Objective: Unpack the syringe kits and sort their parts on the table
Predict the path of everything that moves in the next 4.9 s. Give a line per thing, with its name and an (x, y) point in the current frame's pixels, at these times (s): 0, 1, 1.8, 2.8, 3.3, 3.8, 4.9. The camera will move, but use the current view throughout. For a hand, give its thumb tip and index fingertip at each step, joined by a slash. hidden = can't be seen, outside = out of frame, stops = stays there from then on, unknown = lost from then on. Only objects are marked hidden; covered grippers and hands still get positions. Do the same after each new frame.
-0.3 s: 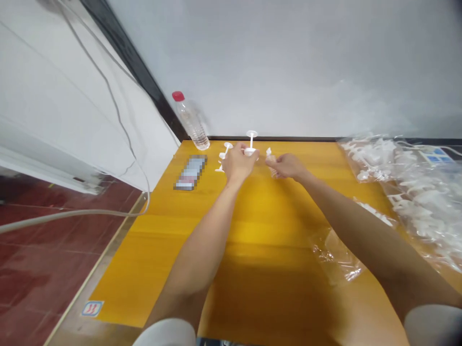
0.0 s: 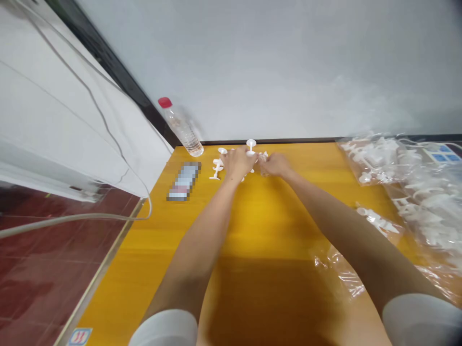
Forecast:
white syringe plunger: (250, 151) (252, 151) (250, 162) stops
clear plastic bag: (348, 264) (348, 264) (348, 264) (323, 253) (313, 243) (323, 236) hidden
left hand: (256, 154)/(250, 156) (253, 154)/(252, 154) (305, 232)/(302, 226) (291, 247)/(282, 246) (279, 231)/(285, 231) (259, 212)/(279, 222) (306, 252)/(299, 218)
right hand: (258, 158)/(266, 171) (260, 158)/(267, 169) (380, 218)/(378, 206) (344, 243)/(343, 231) (356, 222)/(355, 224) (366, 217)/(371, 200) unknown

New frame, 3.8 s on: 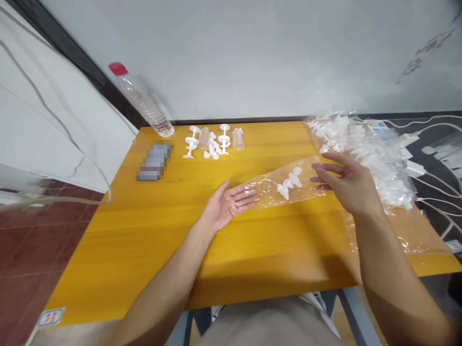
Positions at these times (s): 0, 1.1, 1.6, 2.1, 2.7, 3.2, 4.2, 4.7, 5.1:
clear plastic bag: (282, 186) hidden hidden (367, 201) (367, 201) (367, 201) hidden hidden hidden
white nozzle tip: hidden hidden hidden hidden (262, 156) (241, 131) stops
white nozzle tip: hidden hidden hidden (248, 205) (244, 197) (237, 191) (240, 152) (241, 136) (241, 136)
white nozzle tip: hidden hidden hidden (256, 188) (256, 188) (256, 188) (232, 172) (257, 145) (245, 140)
white nozzle tip: hidden (260, 182) (263, 183) (255, 188) (255, 188) (255, 188) (255, 188) (255, 188) (246, 173)
left hand: (232, 179)/(250, 187) (273, 209)/(268, 184) (271, 201)/(270, 186) (251, 212)/(255, 188) (239, 201)/(244, 200) (232, 193)/(234, 194) (234, 172)/(238, 170) (251, 178)/(255, 167) (244, 174)/(245, 171)

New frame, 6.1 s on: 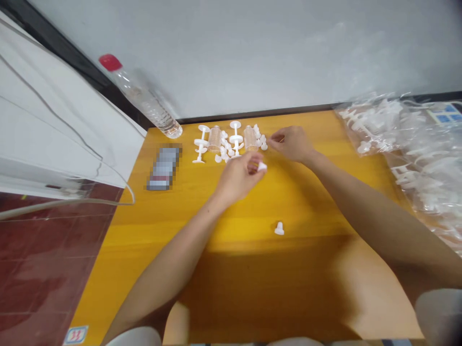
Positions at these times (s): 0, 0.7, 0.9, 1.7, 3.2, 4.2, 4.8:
white nozzle tip: (262, 167) (265, 150) (262, 150) (262, 150) hidden hidden hidden
white nozzle tip: (279, 229) (279, 229) (279, 229) (269, 149) hidden (268, 149) (268, 149)
clear plastic bag: hidden hidden hidden hidden (312, 236) (281, 250) (286, 248)
white syringe plunger: hidden hidden hidden hidden (298, 213) (288, 239) (279, 241)
clear syringe barrel: hidden hidden hidden hidden (320, 253) (311, 248) (305, 244)
left hand: (263, 171)/(265, 162) (269, 166)/(268, 163) (288, 230)/(276, 224) (276, 177)/(268, 156) (279, 202)/(260, 165) (262, 256)/(260, 257) (270, 251)/(270, 230)
right hand: (268, 142)/(269, 144) (267, 156)/(271, 159) (267, 155)/(268, 158) (272, 150)/(271, 150) (324, 245)/(299, 223) (298, 255)/(307, 223) (295, 261)/(307, 224)

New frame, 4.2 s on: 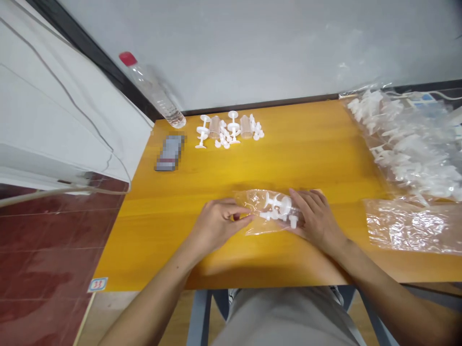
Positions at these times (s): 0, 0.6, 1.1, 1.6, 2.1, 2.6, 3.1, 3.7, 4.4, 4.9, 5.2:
clear plastic bag: (269, 211) (272, 211) (271, 206) (280, 198) (300, 202) stops
white syringe plunger: (274, 203) (267, 205) (253, 196) (172, 185) (241, 189) (254, 171) (243, 172) (233, 163) (226, 162) (222, 161) (238, 147)
clear syringe barrel: (293, 209) (289, 207) (280, 199) (214, 182) (275, 183) (289, 162) (272, 166) (252, 148) (244, 149) (243, 147) (258, 127)
white nozzle tip: hidden hidden (304, 199) (244, 181) (301, 177) (315, 156) (298, 161) (274, 133) (283, 113) (274, 114) (263, 106)
left hand: (251, 214)/(250, 216) (259, 212)/(260, 199) (236, 197)/(233, 188) (113, 189)/(112, 182) (256, 194)/(244, 172) (274, 175)/(267, 164) (262, 180)/(254, 164) (245, 163)/(239, 155) (230, 155)/(229, 158) (230, 152)/(230, 156) (252, 138)/(243, 137)
right hand: (284, 219)/(290, 189) (281, 224)/(290, 188) (284, 216)/(301, 178) (293, 214)/(299, 183) (296, 146)/(306, 181) (316, 139)/(327, 170) (292, 158)/(301, 177) (271, 138)/(268, 139) (279, 118)/(282, 120) (274, 119)/(276, 117) (266, 132)/(262, 142)

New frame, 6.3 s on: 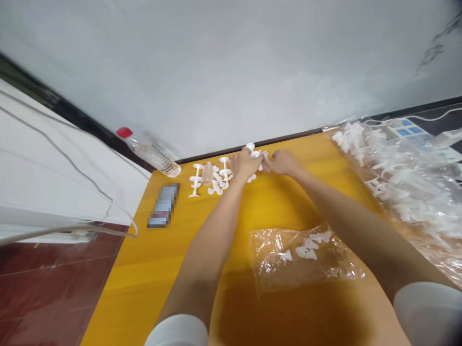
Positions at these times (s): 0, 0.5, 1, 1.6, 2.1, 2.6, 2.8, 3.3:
clear plastic bag: (303, 256) (303, 256) (303, 256) (303, 256) (297, 252) (283, 242) (288, 236) (290, 231)
left hand: (262, 153)/(253, 156) (262, 153)/(256, 158) (252, 155)/(250, 156) (249, 260)/(246, 260) (255, 259)/(242, 244) (250, 257)/(243, 263) (254, 262)/(258, 252) (265, 250)/(271, 227)
right hand: (262, 155)/(271, 167) (263, 152)/(269, 159) (260, 152)/(268, 161) (323, 198)/(330, 190) (336, 241)/(334, 223) unknown

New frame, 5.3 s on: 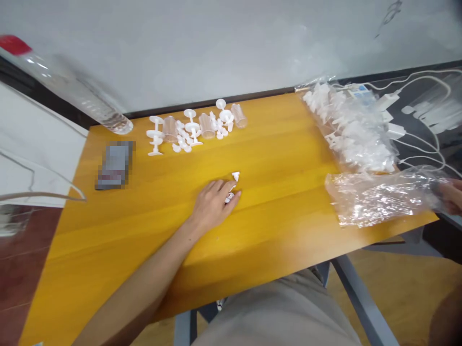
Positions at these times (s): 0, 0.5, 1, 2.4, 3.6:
clear plastic bag: hidden (381, 200) (352, 200) stops
white nozzle tip: (236, 176) (236, 176) (236, 176) (248, 106) hidden
white nozzle tip: hidden (230, 186) (230, 186) (230, 186) (254, 126)
white nozzle tip: (227, 201) (224, 199) (224, 199) (224, 199) (258, 117)
left hand: (238, 193)/(236, 186) (242, 196)/(236, 173) (237, 201)/(228, 173) (244, 113)/(246, 105) (247, 120)/(251, 122)

